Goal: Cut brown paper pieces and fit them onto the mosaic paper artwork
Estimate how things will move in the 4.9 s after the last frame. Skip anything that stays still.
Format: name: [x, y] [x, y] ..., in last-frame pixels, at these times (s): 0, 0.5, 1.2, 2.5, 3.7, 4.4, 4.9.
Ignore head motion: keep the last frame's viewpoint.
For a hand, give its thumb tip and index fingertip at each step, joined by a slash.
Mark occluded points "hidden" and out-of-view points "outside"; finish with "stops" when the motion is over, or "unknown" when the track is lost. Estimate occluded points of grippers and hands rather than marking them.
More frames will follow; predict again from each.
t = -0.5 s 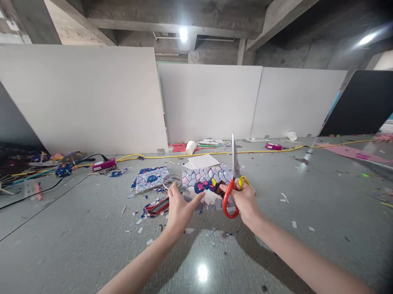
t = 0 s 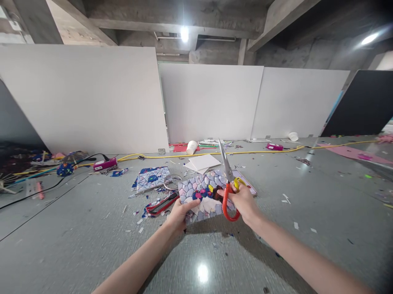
red and yellow handled scissors: [230, 181] [230, 183] [223, 187] [232, 182] [228, 183] [228, 183] [236, 177]
mosaic paper artwork: [203, 196] [202, 193] [195, 209] [182, 193] hidden [183, 189] [186, 191]
left hand: [201, 200]/[199, 194] [188, 191]/[174, 182] [199, 194]/[192, 190] [186, 179]/[178, 177] unknown
right hand: [219, 189]/[236, 191] [219, 191]/[235, 192] [214, 196]/[228, 198] [226, 192]/[231, 184] [227, 190]/[236, 178] [228, 188]/[238, 181] [232, 180]/[241, 184]

